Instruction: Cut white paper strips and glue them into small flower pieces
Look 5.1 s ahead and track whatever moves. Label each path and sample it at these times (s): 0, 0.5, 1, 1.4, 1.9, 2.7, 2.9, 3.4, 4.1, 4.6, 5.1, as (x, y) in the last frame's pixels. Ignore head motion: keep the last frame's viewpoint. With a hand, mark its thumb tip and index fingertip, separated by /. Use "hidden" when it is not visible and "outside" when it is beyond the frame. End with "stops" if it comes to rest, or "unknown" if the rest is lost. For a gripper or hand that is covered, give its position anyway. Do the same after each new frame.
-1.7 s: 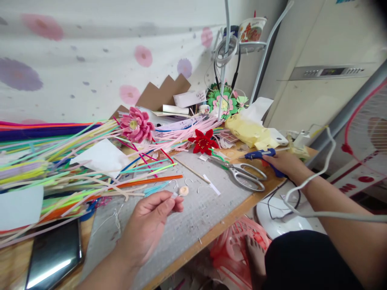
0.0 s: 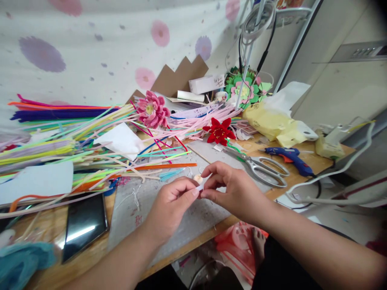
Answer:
small folded white paper strip: (200, 187) (202, 190) (203, 192) (202, 190) (205, 198) (205, 199) (204, 198) (204, 195) stops
left hand: (198, 190)/(203, 197) (200, 190)/(203, 200) (203, 195)/(203, 206) (201, 192)/(203, 203) (204, 200)/(203, 212) (205, 199)/(206, 212) (205, 199)/(205, 211) (203, 196)/(205, 210) (203, 197)/(209, 208) stops
right hand: (201, 194)/(203, 180) (203, 197)/(201, 183) (205, 202)/(206, 187) (210, 193)/(208, 189) (207, 195)/(205, 188) (208, 202)/(208, 186) (206, 202)/(209, 186) (204, 199)/(206, 188) (206, 195)/(207, 187) (209, 194)/(207, 187) (211, 194)/(207, 188)

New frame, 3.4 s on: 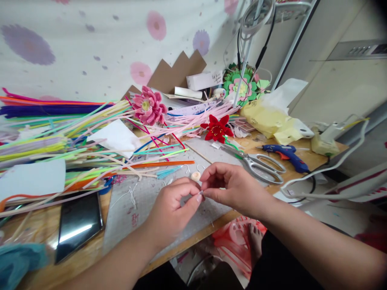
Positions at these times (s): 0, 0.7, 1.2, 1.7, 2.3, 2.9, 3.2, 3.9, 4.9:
left hand: (200, 193)/(202, 207) (200, 194)/(206, 205) (200, 193)/(206, 203) (199, 195)/(205, 205) (197, 194)/(203, 200) (198, 196)/(207, 204) (197, 197)/(208, 204) (199, 193)/(205, 203) (197, 195)/(204, 199)
right hand: (201, 196)/(203, 185) (204, 192)/(204, 184) (206, 191)/(204, 184) (208, 191)/(204, 186) (209, 189)/(203, 194) (208, 193)/(207, 189) (209, 194)/(208, 190) (203, 190)/(201, 194) (207, 191)/(204, 199)

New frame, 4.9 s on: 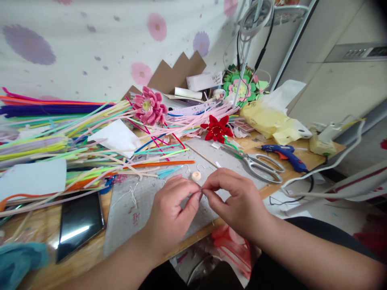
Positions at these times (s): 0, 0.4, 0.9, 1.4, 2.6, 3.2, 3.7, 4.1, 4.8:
blue hot glue gun: (285, 152) (285, 152) (285, 152) (285, 152) (285, 152) (288, 150) (273, 157) (252, 168) (240, 185)
small folded white paper strip: (201, 190) (203, 191) (202, 190) (200, 191) (201, 189) (194, 178) (189, 174) (182, 171) (183, 176)
left hand: (198, 193)/(205, 197) (197, 194)/(205, 200) (199, 195)/(205, 201) (196, 193)/(201, 202) (200, 190)/(204, 197) (193, 178)/(192, 192) (191, 175)/(192, 184) (183, 172)/(184, 182) (182, 176)/(187, 182)
right hand: (208, 190)/(205, 197) (206, 190)/(205, 195) (206, 189)/(204, 196) (205, 190)/(198, 193) (199, 186)/(204, 192) (284, 152)/(286, 149) unknown

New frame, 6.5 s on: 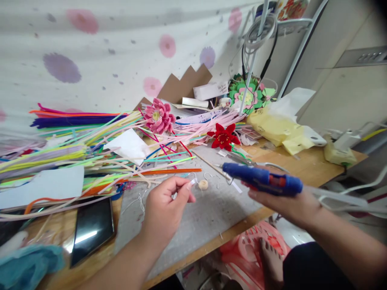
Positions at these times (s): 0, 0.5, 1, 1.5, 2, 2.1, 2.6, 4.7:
blue hot glue gun: (264, 179) (298, 157) (296, 159) stops
large silver scissors: (257, 164) (257, 164) (257, 164) (257, 164) (257, 164) (257, 164) (257, 164) (259, 195)
small folded white paper strip: (193, 182) (195, 186) (202, 193) (206, 194) (206, 195) (206, 196) (208, 200) (186, 175)
left hand: (189, 184)/(192, 192) (195, 185)/(195, 193) (199, 192)/(202, 202) (201, 195)/(204, 204) (200, 199)/(207, 205) (200, 199)/(208, 205) (204, 204)/(212, 211) (187, 176)/(188, 182)
right hand: (249, 189)/(251, 184) (290, 150)/(303, 158) (225, 183)/(220, 185) (207, 196)/(205, 195) (206, 195)/(208, 197) (206, 196)/(209, 197) (205, 201)/(209, 202) (255, 199)/(239, 185)

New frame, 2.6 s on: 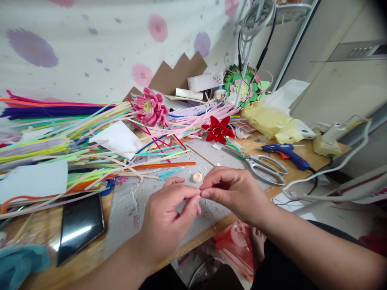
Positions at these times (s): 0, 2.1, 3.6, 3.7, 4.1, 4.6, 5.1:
large silver scissors: (254, 163) (252, 186) (231, 213) (231, 213) (235, 206) (256, 185) (256, 165)
small folded white paper strip: (200, 193) (178, 168) (176, 170) (176, 170) (179, 168) (184, 176) (179, 173)
left hand: (196, 197)/(204, 203) (180, 169)/(180, 175) (178, 170)/(178, 174) (178, 169)/(178, 174) (179, 169)/(178, 174) (184, 174)/(186, 180) (181, 173)/(182, 178)
right hand: (198, 194)/(202, 195) (247, 190)/(232, 178) (220, 228)/(222, 227) (221, 230)/(224, 232) (241, 213)/(231, 234) (247, 194)/(244, 190) (256, 171)/(256, 165)

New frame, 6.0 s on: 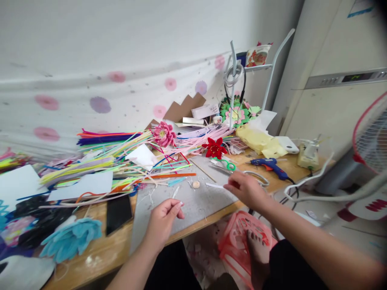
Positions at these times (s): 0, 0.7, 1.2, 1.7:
small folded white paper strip: (181, 204) (166, 210) stops
left hand: (183, 202)/(183, 212) (166, 208)/(169, 213) stops
right hand: (226, 185)/(231, 188) (171, 209)/(173, 208) (176, 208)/(177, 207) (178, 218)/(174, 216)

